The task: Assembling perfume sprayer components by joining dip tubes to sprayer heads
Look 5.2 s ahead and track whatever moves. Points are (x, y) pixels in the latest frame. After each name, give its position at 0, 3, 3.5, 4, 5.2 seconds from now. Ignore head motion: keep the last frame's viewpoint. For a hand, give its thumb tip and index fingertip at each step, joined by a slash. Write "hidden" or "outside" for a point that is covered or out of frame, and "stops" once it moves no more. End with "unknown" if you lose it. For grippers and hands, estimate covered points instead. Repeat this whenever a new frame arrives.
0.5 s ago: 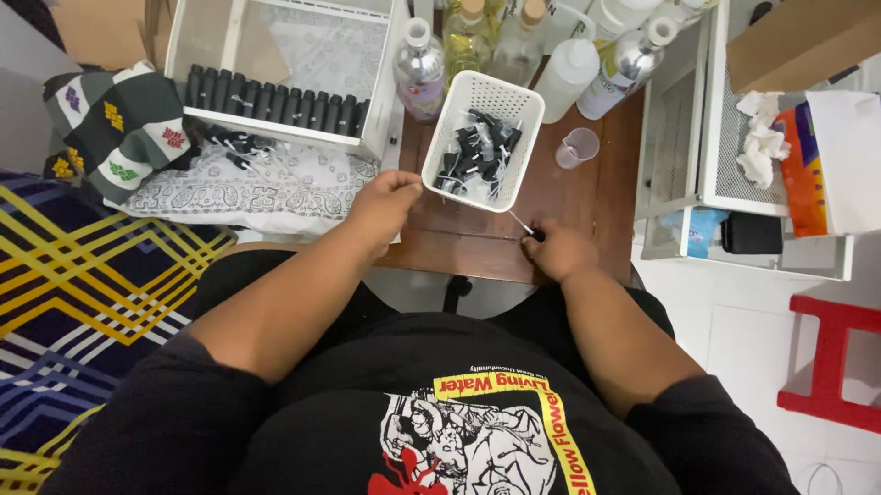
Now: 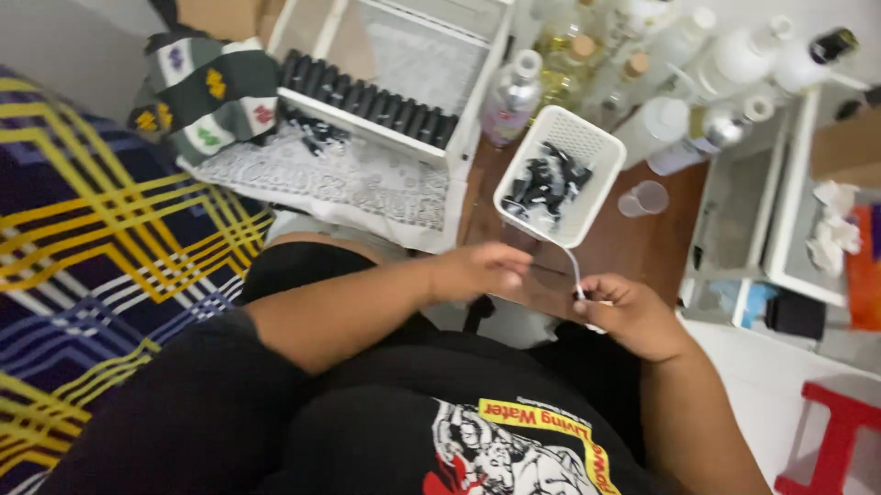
black sprayer head with white dip tube: (580, 292) (305, 81) (306, 74) (319, 77) (328, 88)
left hand: (519, 277)/(529, 255) (308, 82)/(306, 93) (321, 73)/(299, 77) (324, 92)/(311, 87) (347, 86)/(338, 97)

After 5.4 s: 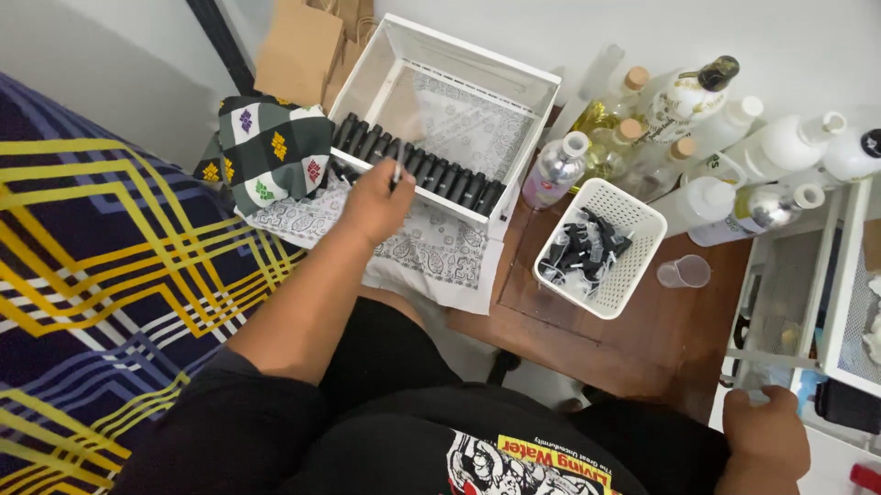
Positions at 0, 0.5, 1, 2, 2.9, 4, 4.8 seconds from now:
black sprayer head with white dip tube: (395, 177) (462, 254) (533, 382) (542, 363) (544, 357) (518, 330) (524, 346)
small crumpled white tissue: hidden hidden (572, 374) (545, 352) (555, 351) (613, 331) (596, 335)
left hand: (410, 177)/(407, 191) (472, 259)/(461, 265) (550, 368)/(549, 380) (543, 367)/(532, 368) (544, 351)/(536, 358) (524, 327)/(517, 330) (527, 346)/(514, 347)
right hand: (743, 394)/(767, 396) (772, 424)/(796, 439) (575, 372)/(565, 359) (541, 361)/(539, 354) (536, 365)/(538, 361) (608, 329)/(605, 340) (600, 327)/(596, 324)

